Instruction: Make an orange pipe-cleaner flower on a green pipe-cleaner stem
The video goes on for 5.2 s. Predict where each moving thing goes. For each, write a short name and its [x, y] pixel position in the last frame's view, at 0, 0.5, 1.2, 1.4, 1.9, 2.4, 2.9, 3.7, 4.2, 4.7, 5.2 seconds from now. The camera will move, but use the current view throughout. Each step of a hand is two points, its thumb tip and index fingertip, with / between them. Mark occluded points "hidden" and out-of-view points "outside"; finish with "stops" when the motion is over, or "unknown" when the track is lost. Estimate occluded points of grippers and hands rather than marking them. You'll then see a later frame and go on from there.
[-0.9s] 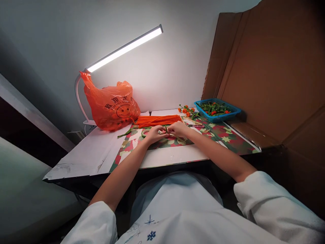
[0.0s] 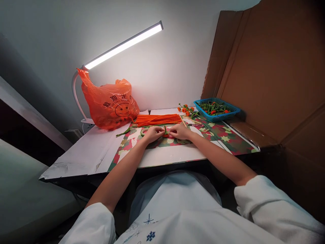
right hand: [170, 133]/[174, 136] [169, 133]/[173, 136] [170, 132]/[172, 135] [171, 131]/[173, 133] [165, 124]/[167, 130] [168, 130]/[169, 129] [170, 130]/[168, 131] [168, 130]/[168, 131] [168, 130]/[168, 130] stops

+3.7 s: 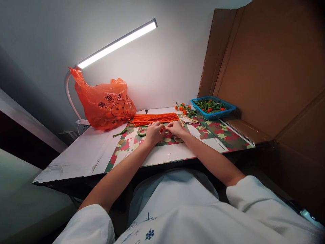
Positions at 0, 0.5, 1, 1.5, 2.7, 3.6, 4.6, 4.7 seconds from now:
left hand: [165, 129]/[164, 130] [166, 132]/[165, 132] [165, 131]/[166, 129] [164, 130]/[165, 130] [161, 124]/[160, 125] [164, 127]/[162, 128] [162, 124]/[163, 125] [162, 125]/[163, 125]
right hand: [165, 129]/[165, 130] [165, 129]/[166, 129] [166, 127]/[167, 128] [166, 126]/[165, 128] [161, 122]/[165, 125] [162, 128]/[165, 129] stops

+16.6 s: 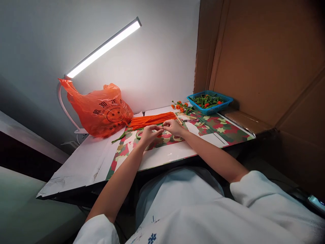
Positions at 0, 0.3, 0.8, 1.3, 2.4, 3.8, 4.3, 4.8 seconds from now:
orange pipe-cleaner flower with green stem: [161, 131] [159, 135] [160, 132] [160, 134] [160, 133] [157, 134] [155, 139] [157, 134]
left hand: [165, 130]/[161, 132] [163, 132]/[163, 136] [164, 129]/[162, 132] [164, 131]/[164, 133] [163, 130]/[161, 133] [163, 130]/[161, 134] [162, 134]/[160, 139] [164, 131]/[161, 133]

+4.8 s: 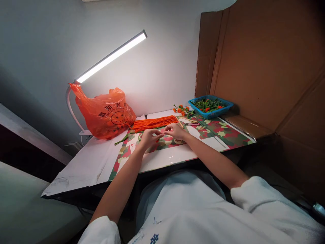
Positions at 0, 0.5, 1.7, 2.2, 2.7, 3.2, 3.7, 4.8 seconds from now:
orange pipe-cleaner flower with green stem: [159, 136] [157, 141] [153, 125] [156, 122] [155, 124] [154, 126] [155, 125] [155, 124]
left hand: [165, 134]/[163, 136] [163, 135]/[163, 141] [160, 127]/[160, 126] [159, 126]/[158, 127] [158, 125]/[158, 126] [156, 125]/[155, 127] [157, 125]/[157, 127] [158, 127]/[160, 126]
right hand: [162, 133]/[164, 134] [161, 134]/[163, 135] [162, 126]/[163, 127] [156, 130]/[158, 134] [157, 130]/[160, 133] [154, 134]/[159, 137] [158, 133]/[158, 137] [157, 134]/[160, 136]

